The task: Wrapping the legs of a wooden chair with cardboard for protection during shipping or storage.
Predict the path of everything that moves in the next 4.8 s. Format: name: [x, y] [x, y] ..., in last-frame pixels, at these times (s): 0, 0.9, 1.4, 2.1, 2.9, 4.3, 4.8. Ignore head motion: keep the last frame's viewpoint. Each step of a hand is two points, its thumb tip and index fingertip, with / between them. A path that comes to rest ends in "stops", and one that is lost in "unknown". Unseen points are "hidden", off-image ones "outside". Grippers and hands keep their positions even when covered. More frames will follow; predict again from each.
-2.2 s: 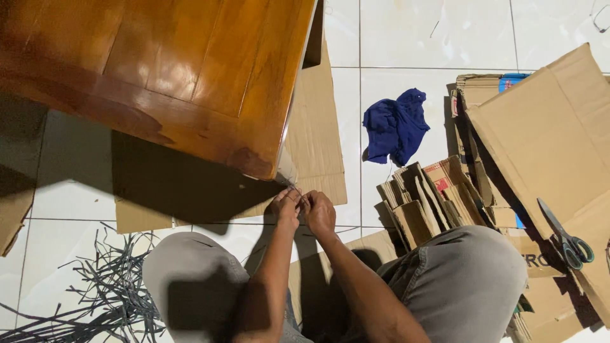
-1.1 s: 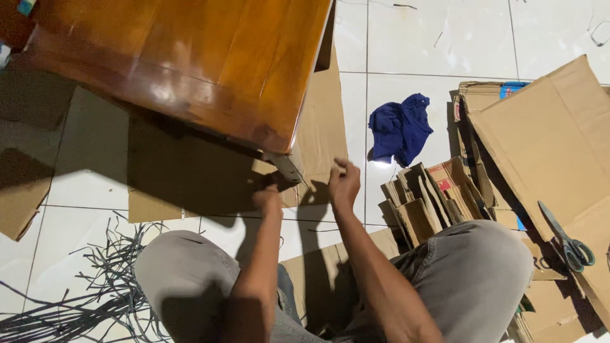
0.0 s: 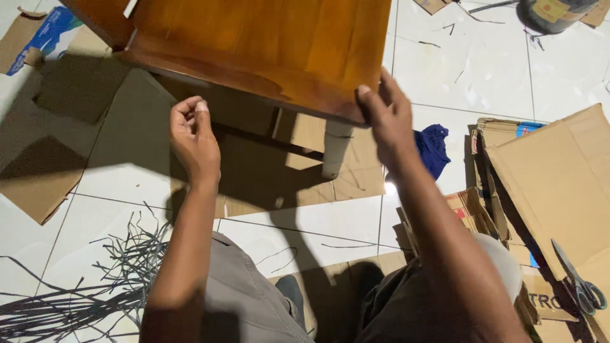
varnished wooden chair: [253, 48] [257, 43] [263, 58] [266, 55] [242, 78] [272, 71] [272, 71]
left hand: [200, 105]/[198, 101] [154, 65]/[146, 68] [190, 118]/[160, 124] [200, 117]/[184, 130] [222, 161]/[218, 166] [446, 218]/[444, 208] [440, 217]/[437, 210]
right hand: [361, 90]/[377, 64] [378, 96]/[393, 70] [415, 65]/[414, 45] [415, 65]/[435, 51] [418, 32]/[427, 15] [455, 259]/[457, 253] [442, 270]/[445, 271]

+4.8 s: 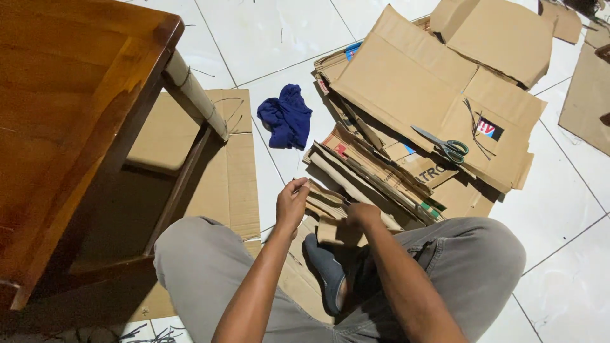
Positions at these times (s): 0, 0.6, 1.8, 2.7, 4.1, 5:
folded cardboard strip: [326, 204] [327, 207] [269, 195] [294, 195] [283, 168] [166, 239]
left hand: [308, 187]/[307, 180] [306, 188]/[304, 181] [271, 191]/[265, 188] [293, 187]/[286, 185] [291, 166]/[276, 173] [187, 241]/[148, 241]
right hand: [350, 218]/[354, 216] [356, 204]/[356, 186] [280, 196]/[282, 197] [351, 171]/[353, 168] [317, 171]/[320, 172] [190, 251]/[175, 224]

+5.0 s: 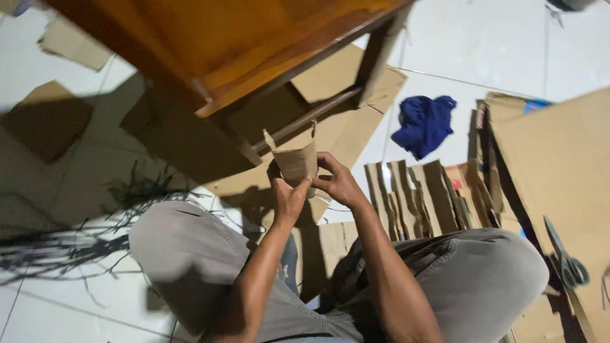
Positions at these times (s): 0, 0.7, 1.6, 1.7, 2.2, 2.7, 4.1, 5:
folded cardboard strip: [295, 164] [231, 146] [235, 155] stops
left hand: [310, 177]/[279, 157] [242, 167]/[240, 172] [256, 161]/[250, 168] [254, 163]/[252, 163] [253, 166]/[253, 167] [246, 159]/[243, 165] [237, 236]/[231, 229] [205, 240]/[204, 238]
right hand: [306, 185]/[309, 158] [240, 164]/[250, 153] [242, 171]/[246, 158] [241, 168]/[245, 158] [240, 169]/[234, 160] [241, 169]/[237, 163] [260, 223]/[257, 219] [258, 233]/[253, 228]

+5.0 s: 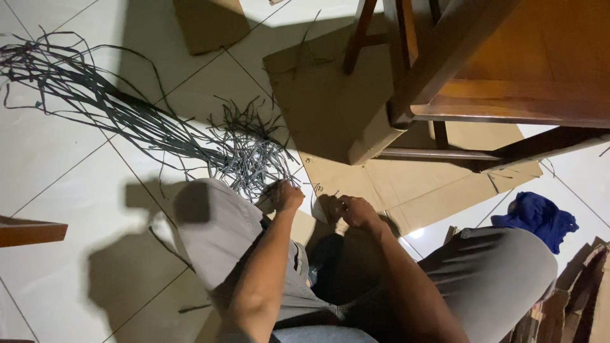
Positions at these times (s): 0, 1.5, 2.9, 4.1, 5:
short black twine piece: hidden [317, 167] [373, 194] [426, 150] [419, 139]
left hand: [294, 187]/[292, 186] [320, 187]/[322, 170] [347, 209]/[350, 207] [392, 147]/[367, 126] [389, 146]/[381, 148]
right hand: [343, 211]/[339, 205] [357, 221]/[353, 217] [406, 165]/[404, 161] [435, 137]/[431, 140] [422, 141]/[425, 145]

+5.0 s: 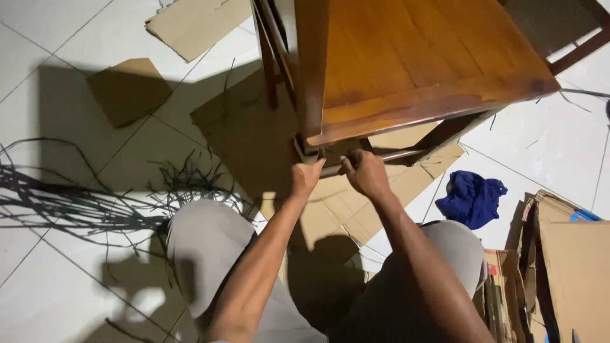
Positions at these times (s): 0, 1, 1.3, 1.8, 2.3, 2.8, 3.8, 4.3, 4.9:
folded cardboard strip: [307, 154] [303, 160] stops
short black twine piece: [339, 158] [307, 170] [304, 172] [297, 172] [295, 169] [296, 164] [297, 169] [303, 176] [303, 185]
left hand: [321, 165]/[315, 168] [297, 172]/[303, 174] [308, 179]/[305, 180] [303, 156]/[305, 147] [296, 138]/[303, 143] [292, 151]/[287, 151] [295, 170]/[294, 170] [296, 180]/[297, 181] [308, 204]/[309, 202]
right hand: [342, 160]/[347, 162] [302, 170]/[318, 174] [303, 171]/[319, 176] [303, 174]/[319, 175] [300, 171]/[319, 176] [303, 167]/[320, 169] [298, 166]/[317, 167] [315, 176]/[319, 166] [307, 184]/[311, 186]

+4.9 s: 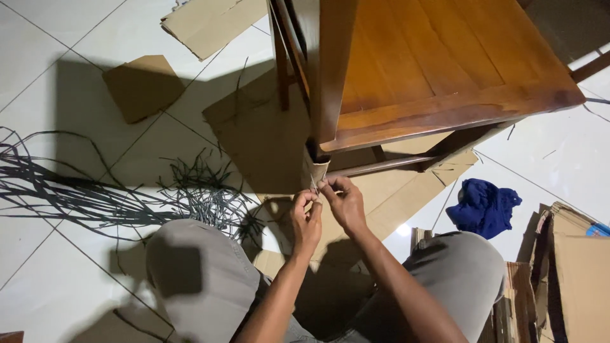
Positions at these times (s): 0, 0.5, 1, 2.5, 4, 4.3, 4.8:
short black twine piece: [315, 187] [314, 186] [310, 182] [315, 173] stops
left hand: [319, 205]/[320, 203] [320, 204]/[322, 200] [310, 186]/[313, 185] [312, 173]/[309, 175] [309, 170]/[300, 172] [311, 171]/[311, 174] [312, 173]/[311, 174]

